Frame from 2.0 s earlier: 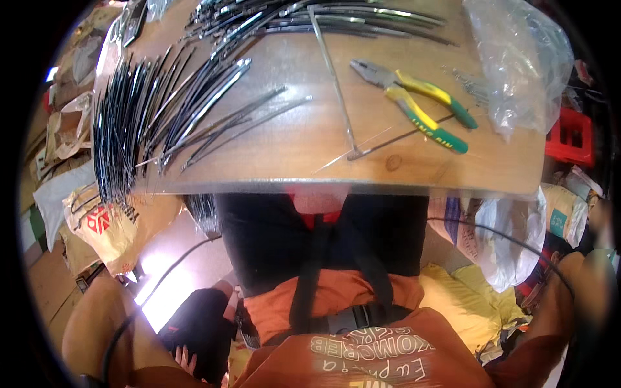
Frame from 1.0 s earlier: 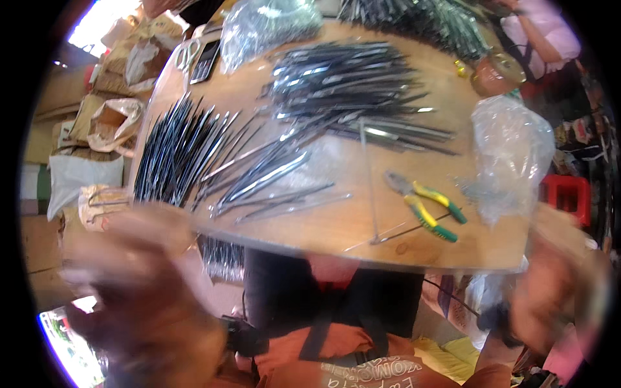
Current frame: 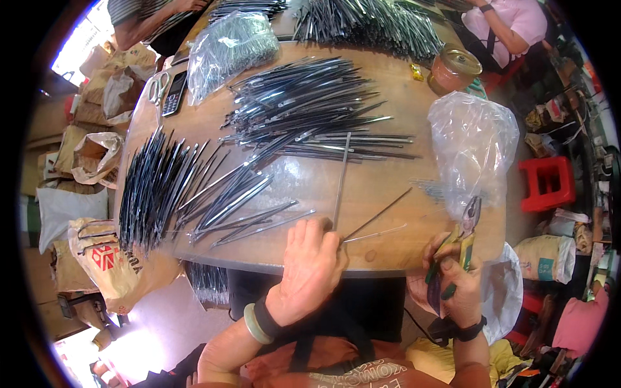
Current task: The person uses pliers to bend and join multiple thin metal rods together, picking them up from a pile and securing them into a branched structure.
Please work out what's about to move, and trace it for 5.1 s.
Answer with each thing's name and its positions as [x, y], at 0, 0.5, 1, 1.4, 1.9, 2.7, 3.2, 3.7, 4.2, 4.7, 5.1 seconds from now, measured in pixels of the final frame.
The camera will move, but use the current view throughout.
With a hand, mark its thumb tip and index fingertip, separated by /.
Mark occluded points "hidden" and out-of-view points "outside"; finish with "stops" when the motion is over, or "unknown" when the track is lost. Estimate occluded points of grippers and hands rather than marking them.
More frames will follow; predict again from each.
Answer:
yellow and green pliers: [462, 237] [451, 244] [389, 269] [433, 235] [383, 252] [375, 275] [424, 278] [385, 293] [370, 287] [418, 225] [417, 232]
hinged dark metal rods: [336, 225] [339, 259] [340, 265] [337, 276] [339, 278] [341, 293] [357, 280] [358, 281] [338, 273] [352, 288] [353, 290]
thin silver wire: [376, 234] [375, 264] [355, 280] [375, 274] [359, 279] [347, 300] hidden hidden hidden hidden hidden
left hand: [339, 246]/[338, 236] [339, 278]/[340, 273] [337, 288]/[342, 279] [339, 291]/[338, 257] [340, 302]/[346, 290] [353, 284]/[361, 276] [352, 283]/[356, 283] [351, 288]/[354, 279] [329, 274]/[336, 271] [364, 292]/[371, 295] [364, 289]/[369, 293]
right hand: [444, 262]/[440, 254] [420, 259]/[426, 246] [398, 274]/[397, 267] [407, 267]/[411, 256] [403, 269]/[400, 254] [394, 281]/[387, 272] [408, 291]/[415, 280] [387, 317]/[385, 294] [375, 315]/[368, 291] [413, 250]/[396, 246] [406, 253]/[401, 251]

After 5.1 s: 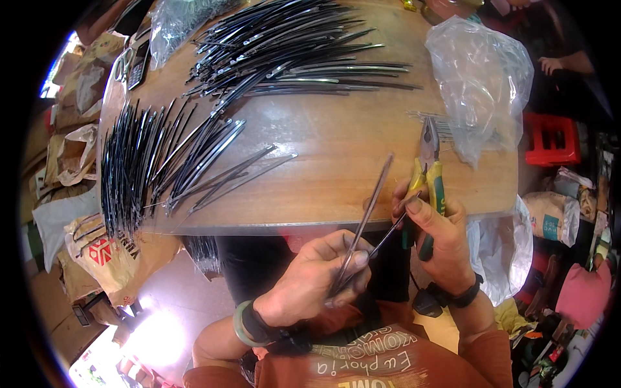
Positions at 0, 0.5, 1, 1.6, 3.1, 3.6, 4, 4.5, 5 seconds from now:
yellow and green pliers: [428, 173] [434, 174] [432, 181] [395, 183] [459, 148] [454, 159] [448, 179] [462, 167] [470, 177]
hinged dark metal rods: [352, 247] [335, 240] [300, 251] [318, 240] [390, 190] [364, 206] hidden hidden hidden
thin silver wire: hidden hidden hidden hidden hidden hidden hidden [375, 218] [387, 250]
left hand: [366, 246]/[372, 250] [339, 262]/[342, 260] [322, 260]/[316, 256] [314, 280]/[322, 246] [384, 218]/[385, 185] [344, 217]/[359, 201] [320, 194]/[340, 166] [212, 99]/[208, 87] [241, 223]/[249, 195]
right hand: [414, 200]/[408, 197] [410, 198]/[402, 189] [403, 208]/[403, 199] [378, 218]/[378, 205] [416, 179]/[421, 167] [415, 197]/[417, 181] [412, 214]/[414, 204] [440, 193]/[439, 186] [456, 208]/[450, 200]

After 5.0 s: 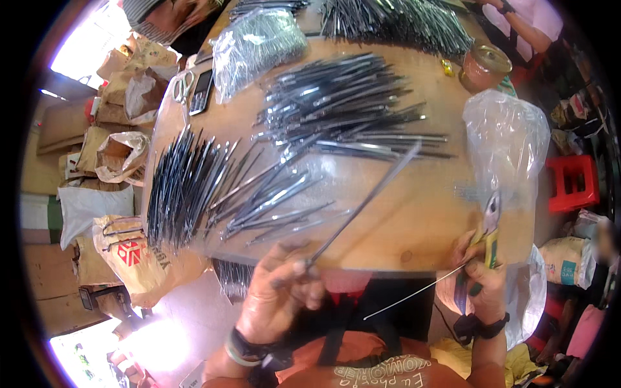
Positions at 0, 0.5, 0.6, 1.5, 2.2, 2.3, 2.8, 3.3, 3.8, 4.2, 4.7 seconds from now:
yellow and green pliers: [487, 236] [537, 244] [529, 253] [400, 292] [433, 292] [428, 295] [383, 284] [468, 235] [455, 178] [472, 171] [539, 230]
hinged dark metal rods: [340, 231] [364, 277] [365, 280] [367, 308] [396, 294] [396, 291] [349, 278] hidden hidden hidden hidden
thin silver wire: [414, 294] [433, 276] [431, 280] hidden hidden hidden hidden hidden hidden hidden hidden
left hand: [302, 263]/[308, 239] [371, 293]/[375, 281] [370, 295]/[375, 284] [383, 300]/[394, 293] [387, 291]/[385, 279] [387, 289]/[384, 279] [330, 272]/[329, 265] [274, 199]/[270, 176] [287, 155]/[288, 143] [289, 144]/[286, 139] [282, 148]/[284, 141]
right hand: [473, 261]/[470, 254] [500, 271]/[505, 256] [485, 275]/[492, 259] [423, 298]/[416, 288] [421, 319]/[424, 295] [418, 320]/[418, 295] [393, 309]/[394, 288] [440, 256]/[449, 246] [474, 195]/[474, 186] [482, 195]/[485, 180] [510, 236]/[510, 232]

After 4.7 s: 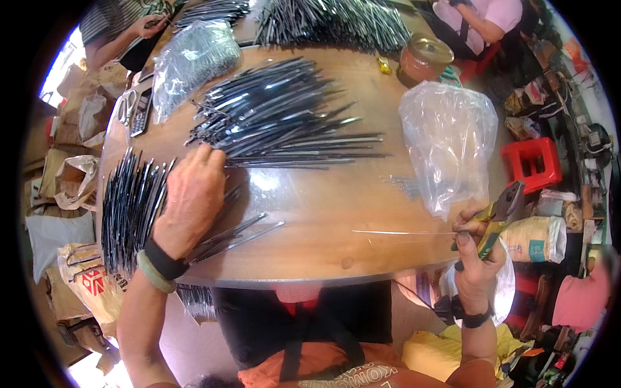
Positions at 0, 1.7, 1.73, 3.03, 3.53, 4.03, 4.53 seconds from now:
yellow and green pliers: [493, 221] [476, 242] [476, 244] [347, 304] [378, 295] [318, 291] [407, 188]
hinged dark metal rods: [233, 158] [304, 290] [305, 290] [318, 323] [334, 304] [284, 268] [220, 243]
thin silver wire: [404, 233] [376, 294] [375, 293] hidden hidden hidden hidden
left hand: [215, 166]/[216, 158] [308, 309]/[313, 295] [309, 308]/[312, 295] [339, 311]/[347, 313] [324, 306]/[329, 303] [280, 286]/[281, 285] [202, 244]/[191, 224]
right hand: [460, 231]/[461, 227] [450, 272]/[449, 259] [449, 273]/[449, 260] [371, 305]/[360, 297] [374, 320]/[371, 299] [338, 316]/[333, 291] [428, 199]/[427, 191]

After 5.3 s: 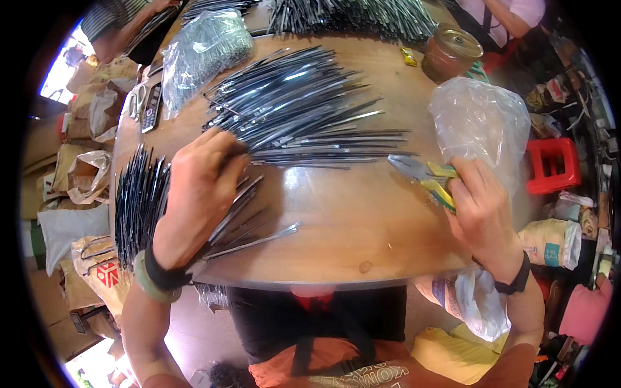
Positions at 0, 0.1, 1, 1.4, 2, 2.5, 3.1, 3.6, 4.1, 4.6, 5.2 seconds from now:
yellow and green pliers: [430, 177] [446, 176] [472, 198] [471, 203] [456, 185] [441, 215] [477, 216] [468, 237] [455, 246] [466, 267] [416, 266]
hinged dark metal rods: [267, 141] [265, 149] [410, 203] [415, 192] [408, 200] [403, 192] [367, 176] [271, 274] [302, 294] [357, 312] [318, 309]
thin silver wire: hidden hidden [417, 221] [418, 221] [408, 236] [398, 235] [395, 214] [387, 257] [377, 301] [386, 299] [363, 300]
thin silver wire: hidden hidden hidden [417, 205] hidden hidden [363, 200] stops
left hand: [244, 154]/[238, 151] [243, 177]/[239, 180] [386, 244]/[386, 236] [391, 219]/[390, 216] [377, 215]/[376, 209] [373, 204]/[374, 199] [337, 189]/[337, 182] [261, 287]/[266, 268] [303, 305]/[309, 289] [341, 320]/[346, 313] [327, 325]/[332, 321]
right hand: [456, 198]/[457, 184] [459, 196]/[464, 184] [449, 217]/[445, 207] [449, 219]/[446, 215] [430, 208]/[437, 193] [418, 238]/[422, 227] [450, 236]/[451, 229] [452, 273]/[444, 263] [450, 285]/[442, 272] [435, 286]/[438, 276] [404, 287]/[404, 278]

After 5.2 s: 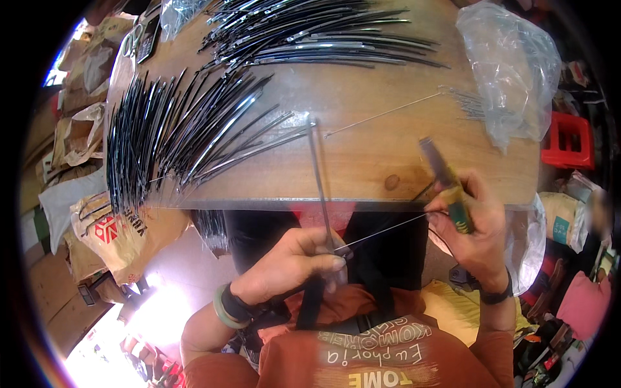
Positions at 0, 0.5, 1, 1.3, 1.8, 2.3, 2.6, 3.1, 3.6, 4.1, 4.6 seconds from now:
yellow and green pliers: [450, 190] [390, 207] [396, 220] [381, 227] [423, 237] [381, 227] [347, 230] [348, 182] [389, 244] [473, 186] [487, 158]
hinged dark metal rods: [331, 241] [337, 244] [340, 251] [337, 254] [363, 238] [349, 221] [289, 212] [183, 151] [192, 149] stops
thin silver wire: [386, 230] [370, 238] [360, 256] hidden hidden hidden hidden hidden hidden hidden hidden
thin silver wire: [384, 113] [384, 113] [384, 113] [384, 113] [384, 113] [384, 113] [384, 113] [393, 120] [371, 165] [400, 207] [385, 197]
left hand: [342, 262]/[346, 257] [342, 268]/[348, 261] [356, 244]/[374, 238] [370, 244]/[378, 245] [354, 235]/[361, 230] [334, 216]/[338, 206] [291, 211]/[294, 212] [190, 151]/[179, 134] [332, 218]/[340, 173] [344, 223]/[376, 187] [236, 75]/[233, 55]
right hand: [435, 216]/[436, 204] [409, 230]/[404, 211] [409, 238]/[406, 220] [397, 242]/[393, 223] [413, 261]/[412, 240] [383, 257]/[379, 223] [357, 260]/[342, 218] [362, 197]/[365, 179] [387, 238]/[391, 233] [425, 215]/[427, 204] [465, 181]/[461, 173]

